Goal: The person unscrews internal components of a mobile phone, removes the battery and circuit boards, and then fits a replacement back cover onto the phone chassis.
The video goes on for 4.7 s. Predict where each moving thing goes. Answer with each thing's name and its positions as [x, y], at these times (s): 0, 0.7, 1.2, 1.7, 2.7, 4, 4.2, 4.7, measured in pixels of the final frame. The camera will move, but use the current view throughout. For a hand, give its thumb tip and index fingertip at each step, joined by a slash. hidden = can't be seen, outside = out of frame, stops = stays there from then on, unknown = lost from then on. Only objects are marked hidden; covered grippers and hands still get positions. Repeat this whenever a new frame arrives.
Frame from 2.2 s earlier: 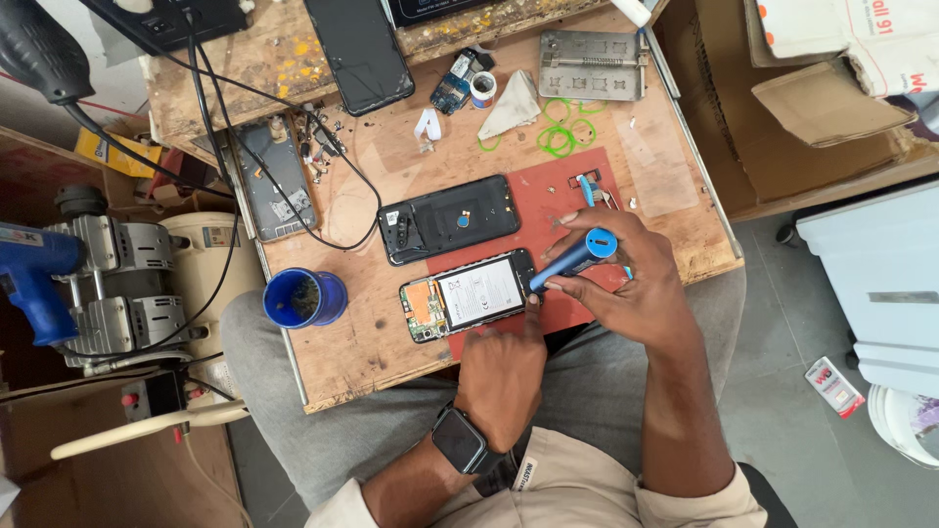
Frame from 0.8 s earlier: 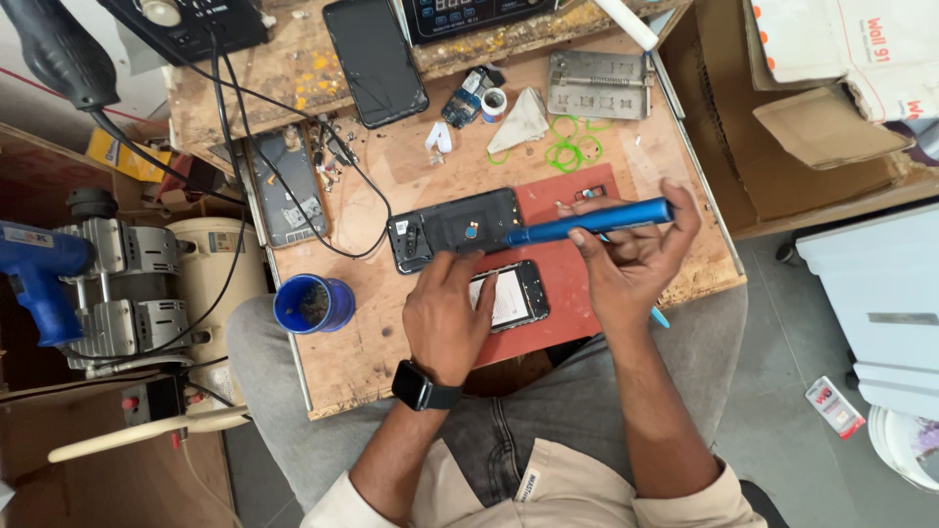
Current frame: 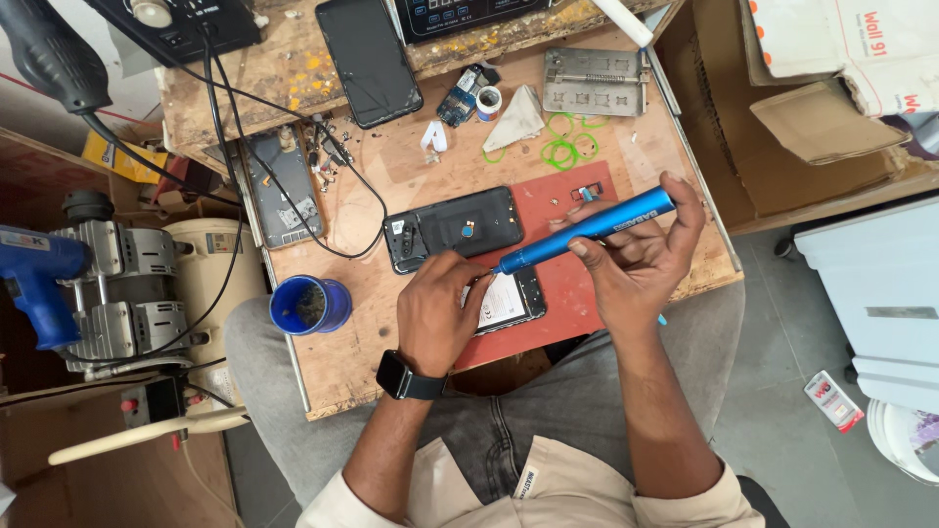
blue electric screwdriver: [584, 232] [571, 242] [579, 231] [543, 242] [533, 231] [581, 216] stops
left hand: [488, 278]/[483, 274] [490, 289]/[488, 268] [503, 301]/[487, 263] [503, 306]/[487, 266] [503, 305]/[488, 266] [498, 284]/[480, 257] [487, 274]/[480, 264] [483, 271]/[477, 265]
right hand: [572, 237]/[658, 185] [555, 258]/[624, 198] [562, 243]/[623, 189] [531, 252]/[557, 202] [523, 245]/[543, 194] [570, 218]/[661, 167] [563, 225]/[650, 169] [565, 226]/[652, 171]

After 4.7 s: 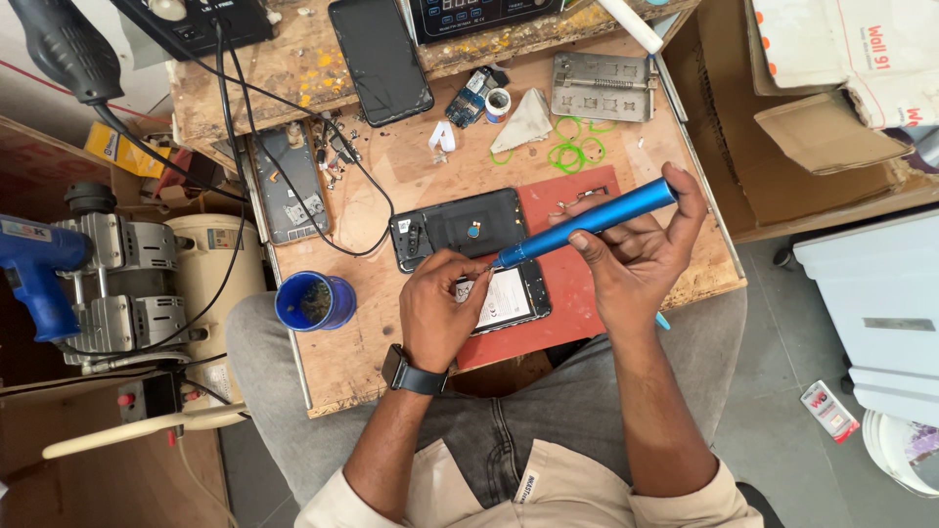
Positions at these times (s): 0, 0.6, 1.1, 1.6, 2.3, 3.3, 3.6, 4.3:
blue electric screwdriver: [584, 224] [585, 225] [584, 225] [582, 227] [578, 230] [605, 249] [579, 259] [588, 293]
left hand: [488, 273]/[483, 267] [486, 274]/[482, 269] [488, 273]/[484, 272] [485, 272]/[481, 271] [485, 275]/[481, 272] [493, 277]/[490, 274] [500, 285]/[496, 283] [506, 290]/[501, 287]
right hand: [572, 229]/[660, 176] [573, 232]/[664, 177] [570, 233]/[660, 178] [569, 235]/[656, 177] [564, 240]/[644, 183] [583, 261]/[654, 206] [560, 271]/[605, 207] [563, 308]/[624, 269]

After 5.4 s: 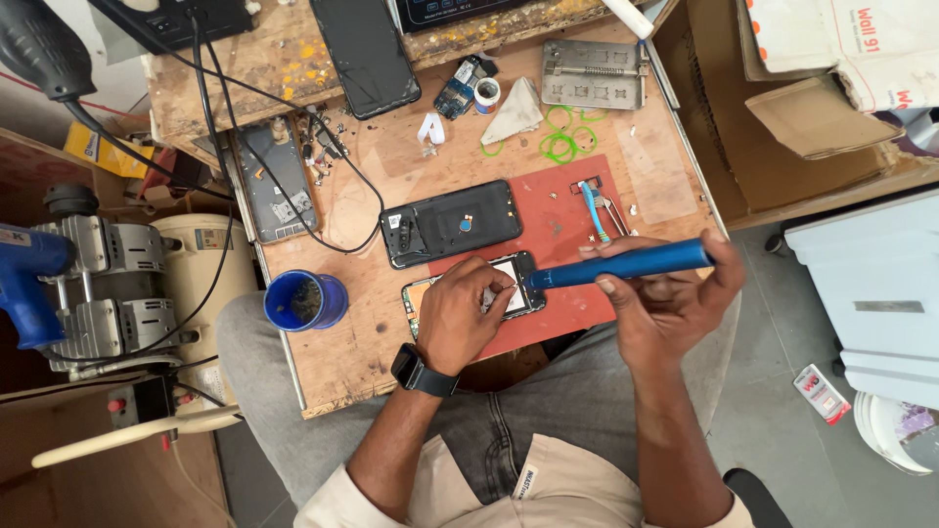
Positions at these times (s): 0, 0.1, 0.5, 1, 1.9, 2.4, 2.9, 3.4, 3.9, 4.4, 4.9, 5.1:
blue electric screwdriver: [619, 265] [612, 267] [611, 267] [612, 268] [627, 265] [611, 264] [590, 286] [579, 296] stops
right hand: [601, 271]/[700, 239] [596, 273]/[688, 239] [594, 273]/[686, 237] [595, 273]/[688, 239] [603, 274]/[695, 233] [592, 274]/[662, 219] [567, 302]/[619, 257] [557, 305]/[598, 274] [565, 310]/[600, 275] [558, 311]/[595, 275] [558, 310]/[607, 266] [556, 311]/[601, 269]

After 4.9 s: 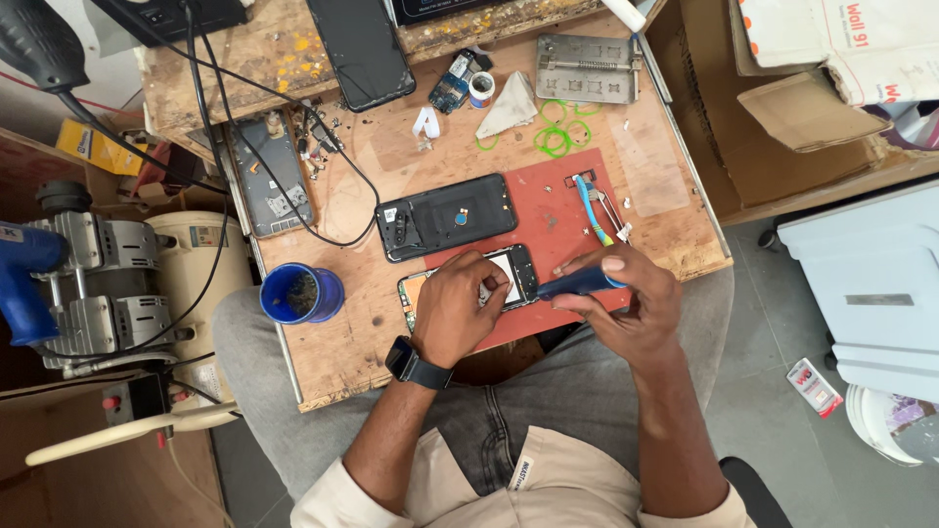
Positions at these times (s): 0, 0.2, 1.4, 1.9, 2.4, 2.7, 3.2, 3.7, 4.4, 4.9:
blue electric screwdriver: [578, 283] [576, 285] [625, 252] [630, 249] [619, 254] [619, 252] [597, 253] [550, 240] [561, 245] [777, 228]
opened phone chassis with white battery: [493, 285] [493, 285] [493, 285] [493, 285] [493, 285] [493, 285] [493, 285] [493, 285] [467, 290] [477, 289]
left hand: [504, 288]/[499, 285] [504, 288]/[500, 285] [515, 291]/[514, 282] [518, 294]/[517, 285] [518, 296]/[514, 289] [520, 302]/[516, 274] [471, 256]/[468, 247] [453, 273]/[447, 253] [452, 341]/[435, 269] [451, 327]/[440, 269]
right hand: [554, 302]/[602, 257] [552, 304]/[596, 260] [613, 258]/[718, 216] [617, 256]/[725, 214] [607, 264]/[707, 216] [600, 261]/[694, 220] [578, 260]/[658, 218] [523, 255]/[561, 203] [536, 262]/[581, 205] [806, 218]/[891, 206]

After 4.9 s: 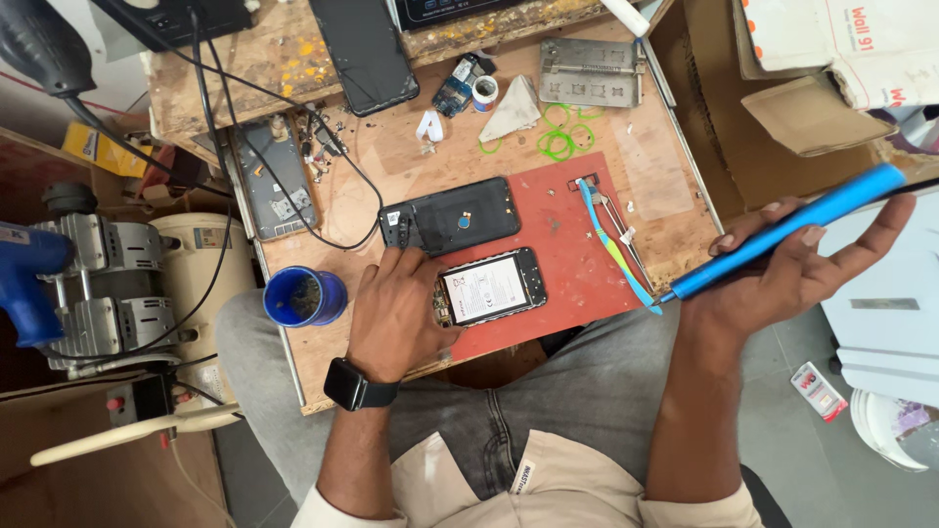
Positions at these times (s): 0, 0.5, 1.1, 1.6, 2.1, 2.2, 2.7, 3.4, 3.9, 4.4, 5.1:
blue electric screwdriver: [781, 233] [762, 234] [655, 197] [644, 190] [646, 214] stops
opened phone chassis with white battery: [478, 292] [530, 284] [514, 290] stops
small narrow black bracket: [403, 232] [403, 232] [395, 240] [403, 238] [432, 230] [452, 238] [546, 219] [535, 235] [515, 255] [486, 272] [496, 262]
black motherboard cover with white label: [417, 227] [417, 227] [417, 227] [417, 227] [417, 227] [417, 227] [411, 230] [413, 229] [433, 271] [434, 285] [418, 293]
left hand: [452, 329]/[442, 272] [503, 324]/[491, 264] [392, 250]/[384, 234] [415, 245]/[392, 228] [430, 246]/[416, 232] [449, 252]/[436, 234] [414, 257]/[398, 206] [399, 235]/[394, 228] [420, 254]/[424, 247] [476, 277]/[472, 267] [463, 285]/[453, 291]
right hand: [810, 223]/[897, 212] [787, 223]/[867, 203] [641, 191]/[660, 158] [637, 187]/[646, 156] [460, 234]/[457, 215] [465, 232]/[463, 224] [549, 213]/[551, 206] [543, 228]/[535, 208] [517, 256]/[508, 243] [494, 272]/[482, 242] [511, 256]/[502, 251]

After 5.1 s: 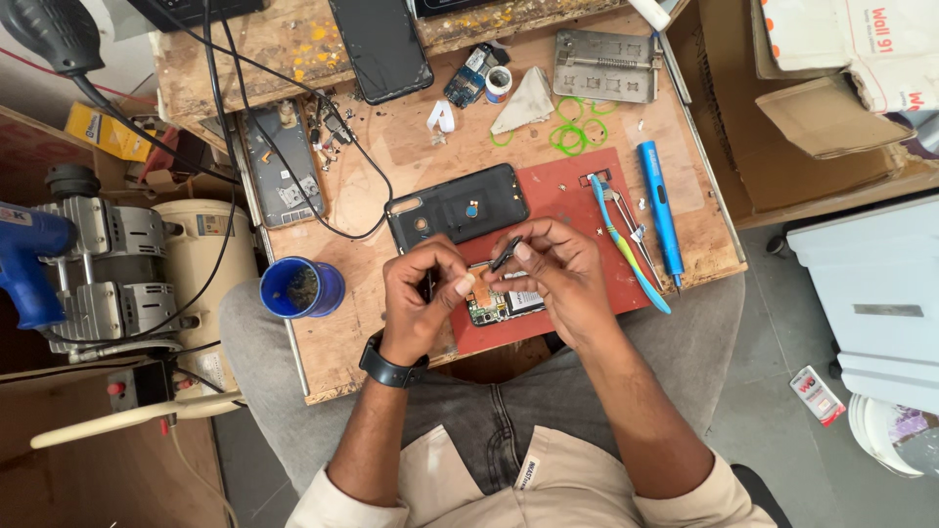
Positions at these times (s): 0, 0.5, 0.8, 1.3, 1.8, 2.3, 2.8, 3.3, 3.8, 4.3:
small narrow black bracket: [506, 254] [539, 230] [520, 238] [494, 278] [490, 267] [506, 296] [496, 311] [492, 315] stops
left hand: [474, 277]/[463, 282] [436, 257]/[431, 281] [464, 254]/[466, 255] [474, 264]/[478, 270] [467, 259]/[466, 266] [434, 240]/[434, 247] [472, 290]/[457, 281] [475, 317]/[455, 311] [477, 317]/[455, 313] [474, 313]/[460, 305]
right hand: [522, 248]/[512, 243] [555, 225]/[552, 215] [534, 241]/[535, 231] [508, 280]/[513, 274] [497, 281]/[500, 257] [519, 305]/[514, 286] [507, 322]/[499, 304] [504, 325]/[501, 305] [503, 314]/[505, 304] [503, 311]/[509, 304]

